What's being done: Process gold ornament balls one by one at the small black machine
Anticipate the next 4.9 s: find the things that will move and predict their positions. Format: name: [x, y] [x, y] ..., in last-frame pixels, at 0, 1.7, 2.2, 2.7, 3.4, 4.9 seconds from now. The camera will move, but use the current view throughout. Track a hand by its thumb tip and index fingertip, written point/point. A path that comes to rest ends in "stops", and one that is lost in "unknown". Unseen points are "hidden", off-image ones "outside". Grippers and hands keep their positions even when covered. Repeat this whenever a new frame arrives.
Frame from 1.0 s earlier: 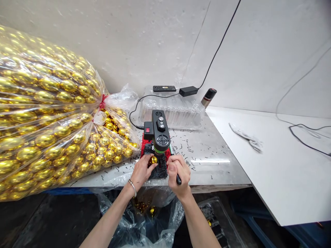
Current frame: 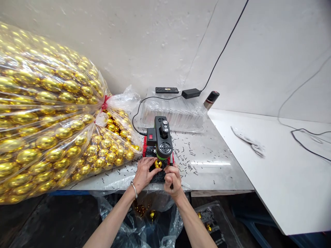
black machine lever handle: [171, 180] [182, 180] [182, 181] [184, 179] stops
gold ornament ball: hidden hidden [115, 139] [144, 169] [156, 162] [157, 198]
gold ornament ball: hidden hidden [108, 149] [135, 180] hidden hidden
left hand: [160, 167]/[159, 159] [143, 137]/[138, 140] [115, 136]/[120, 133] [144, 167]/[148, 162] [158, 165]/[157, 157] [161, 198]/[158, 201]
right hand: [171, 177]/[165, 180] [178, 168]/[173, 179] [177, 168]/[172, 178] [178, 166]/[174, 176] [176, 167]/[172, 178] [178, 165]/[174, 176]

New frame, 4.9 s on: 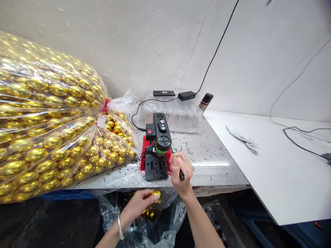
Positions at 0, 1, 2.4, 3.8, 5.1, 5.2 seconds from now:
black machine lever handle: [180, 172] [178, 174] [171, 174] [178, 172] stops
gold ornament ball: hidden [147, 167] [158, 162] hidden hidden hidden
left hand: [161, 195]/[158, 199] [147, 167]/[148, 161] [159, 165]/[157, 158] unknown
right hand: [175, 160]/[171, 170] [173, 164]/[169, 172] [169, 172]/[165, 175] [174, 163]/[170, 172] [174, 162]/[170, 171] [173, 161]/[170, 166]

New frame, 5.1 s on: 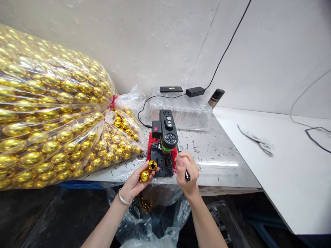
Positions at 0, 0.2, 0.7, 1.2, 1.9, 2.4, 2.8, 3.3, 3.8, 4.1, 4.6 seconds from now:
black machine lever handle: [186, 172] [187, 170] [187, 161] [187, 161] [187, 161] [187, 161] [187, 161] [188, 165] [180, 173] [174, 173] [187, 169]
gold ornament ball with jagged hole: [153, 165] [151, 169] [169, 180] hidden hidden hidden hidden hidden hidden hidden hidden
gold ornament ball: [145, 176] [144, 181] [161, 192] [166, 194] [157, 170] [153, 162] [160, 158] [163, 159] [163, 159] [163, 159] [160, 191]
left hand: [148, 163]/[153, 164] [148, 165]/[152, 168] [164, 173]/[169, 177] [167, 192]/[171, 183] [155, 170]/[159, 164] [154, 161]/[153, 155] [164, 160]/[161, 153] [166, 163]/[164, 155] [166, 163]/[164, 155] [166, 163]/[164, 155] [164, 190]/[161, 176]
right hand: [180, 160]/[176, 170] [179, 160]/[176, 164] [169, 184]/[170, 172] unknown

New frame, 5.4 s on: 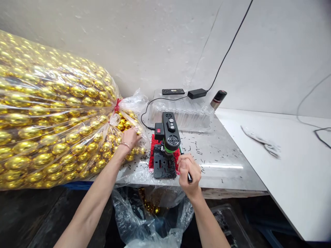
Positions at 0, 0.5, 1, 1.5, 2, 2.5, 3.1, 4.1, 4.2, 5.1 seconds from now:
black machine lever handle: [188, 174] [191, 171] [189, 173] [189, 174] [182, 175] [193, 169] [189, 173] stops
gold ornament ball: hidden [150, 156] [161, 158] [165, 161] [166, 161] [164, 161] hidden hidden hidden hidden
gold ornament ball: hidden [142, 166] [155, 161] [161, 163] [161, 163] [159, 164] [154, 201] [164, 160] stops
left hand: [142, 136]/[139, 134] [146, 155]/[150, 150] [164, 159]/[159, 154] [167, 163]/[166, 158] [168, 164]/[167, 159] [168, 167]/[165, 160] [158, 204]/[159, 194] [165, 162]/[163, 156] [166, 162]/[165, 156] [167, 164]/[166, 157]
right hand: [183, 163]/[179, 172] [185, 161]/[180, 170] [183, 162]/[179, 171] [183, 165]/[178, 172] [181, 172]/[175, 175] [185, 159]/[181, 169] [184, 161]/[180, 172] [182, 163]/[179, 172] [182, 163]/[178, 172] [185, 164]/[180, 173]

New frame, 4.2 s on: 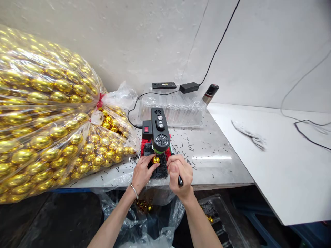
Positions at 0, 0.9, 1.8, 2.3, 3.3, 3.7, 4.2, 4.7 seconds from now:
black machine lever handle: [178, 177] [180, 175] [180, 165] stops
gold ornament ball: [156, 160] [157, 160] [159, 192] [212, 211] hidden hidden hidden hidden
left hand: [157, 161]/[156, 155] [158, 164]/[158, 156] [157, 186]/[159, 179] [211, 206]/[217, 216] [119, 137]/[118, 142] [122, 151]/[127, 143] [136, 147]/[138, 139] [136, 142]/[136, 137]
right hand: [172, 165]/[168, 175] [174, 166]/[169, 175] [156, 195]/[154, 180] [216, 207]/[212, 202] [118, 197]/[112, 194] [123, 158]/[121, 150] [129, 171]/[127, 163] [128, 180]/[124, 172]

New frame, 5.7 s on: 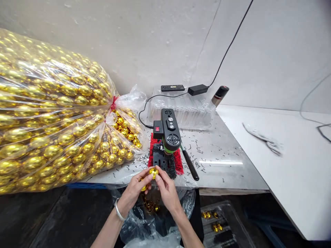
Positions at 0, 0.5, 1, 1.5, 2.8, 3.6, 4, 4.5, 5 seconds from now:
black machine lever handle: [190, 165] [190, 165] [190, 165] [186, 178] [192, 174] [192, 176] stops
gold ornament ball: [154, 173] [159, 161] [165, 161] [165, 161] [165, 194] hidden hidden hidden hidden
gold ornament ball: [144, 187] [151, 166] [159, 166] [160, 164] [153, 195] [150, 170] [158, 161] [164, 161] [161, 159]
left hand: [153, 174]/[156, 169] [161, 162]/[159, 159] [165, 164]/[163, 157] [166, 163]/[163, 157] [167, 195]/[165, 191] [155, 171]/[154, 166] [162, 163]/[158, 157] [165, 164]/[164, 157] [162, 162]/[161, 155]
right hand: [158, 175]/[154, 166] [170, 181]/[165, 174] [184, 187]/[180, 177] [179, 171]/[176, 175] [185, 161]/[181, 173] [183, 164]/[178, 173] [183, 166]/[179, 174] stops

